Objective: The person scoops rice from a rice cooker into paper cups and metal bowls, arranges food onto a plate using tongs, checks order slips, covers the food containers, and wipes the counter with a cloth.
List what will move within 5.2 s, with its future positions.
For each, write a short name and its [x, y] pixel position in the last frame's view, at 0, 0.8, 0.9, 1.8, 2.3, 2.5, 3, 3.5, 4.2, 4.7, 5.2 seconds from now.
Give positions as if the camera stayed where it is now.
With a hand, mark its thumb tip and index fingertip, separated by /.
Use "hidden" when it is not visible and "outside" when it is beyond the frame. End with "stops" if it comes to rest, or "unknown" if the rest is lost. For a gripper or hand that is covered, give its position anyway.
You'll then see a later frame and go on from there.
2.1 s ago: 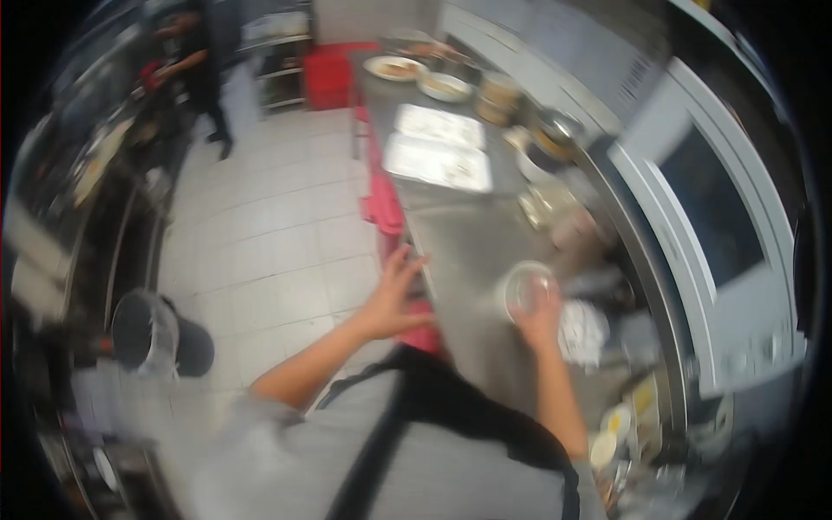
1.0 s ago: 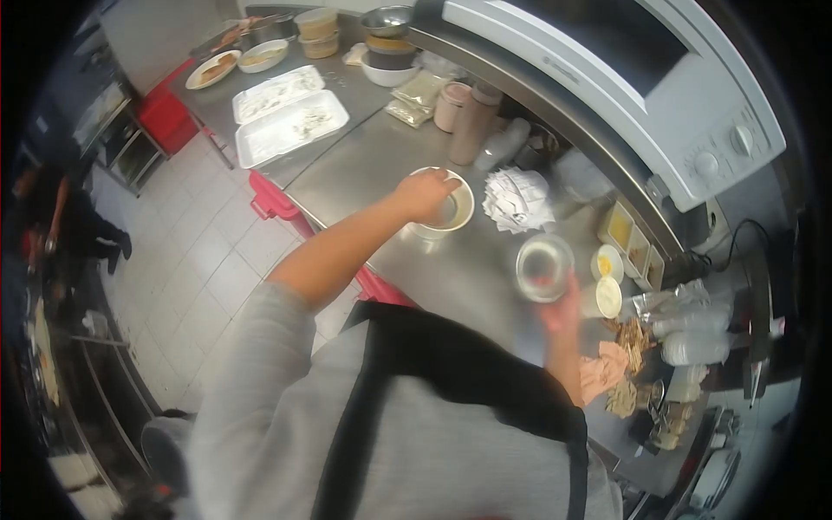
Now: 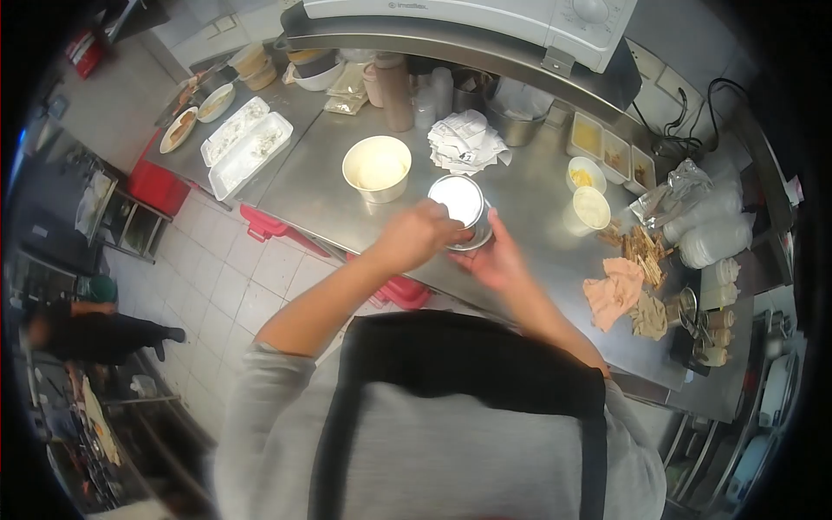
white paper cup of rice: [377, 169] [377, 169] [377, 169] [379, 157] [348, 121] stops
small round metal bowl: [469, 224] [411, 210] [407, 210] [381, 154] [347, 117] stops
thin round metal disc: [455, 201] [406, 214] [402, 213] hidden hidden hidden hidden hidden hidden hidden hidden
orange wiping cloth: [614, 291] [614, 291] [614, 291] [614, 291] [614, 291] [614, 286] [521, 274] [566, 272] [281, 237] [312, 187] [499, 226]
left hand: [447, 236]/[460, 225] [394, 246]/[401, 225] [388, 254]/[396, 229] [388, 189]/[393, 144] [365, 201]/[348, 158] [382, 265]/[393, 229] [533, 263]/[547, 268] [577, 294]/[574, 259] [293, 230]/[278, 227] [305, 191]/[296, 181] [528, 252]/[540, 234]
right hand: [493, 209]/[466, 215] [443, 197]/[410, 204] [440, 197]/[409, 205] [432, 243]/[444, 218] [526, 328]/[559, 318] [586, 305]/[616, 289] [553, 295]/[552, 280] [618, 328]/[622, 317] [589, 330]/[592, 319] [579, 307]/[585, 296] [579, 307]/[588, 295]

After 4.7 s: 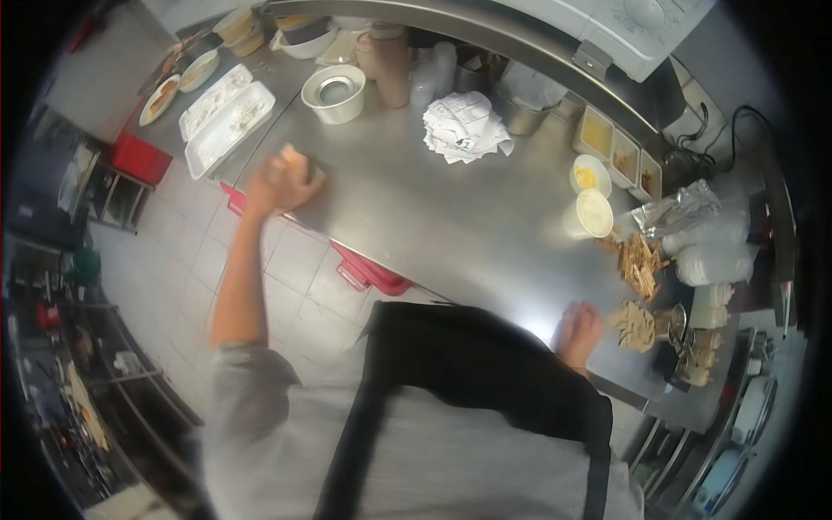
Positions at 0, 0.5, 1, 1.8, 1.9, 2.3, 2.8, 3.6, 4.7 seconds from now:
orange wiping cloth: [293, 166] [493, 218] [250, 263] [474, 196] [398, 170] [578, 331] [587, 342] [578, 409] [632, 342]
left hand: [284, 173]/[275, 160] [522, 254]/[537, 235] [255, 257]/[258, 246] [480, 211]/[475, 202] [415, 189]/[410, 180] [582, 365]/[586, 369] [577, 356]/[596, 352] [540, 327]/[545, 333] [637, 357]/[648, 351]
right hand: [569, 316]/[577, 305] [569, 315]/[580, 304] [570, 317]/[581, 306] [588, 338]/[599, 327] [596, 350]/[607, 340] [612, 368]/[619, 357] [603, 356]/[607, 342] [586, 415]/[590, 401] [749, 370]/[754, 364]

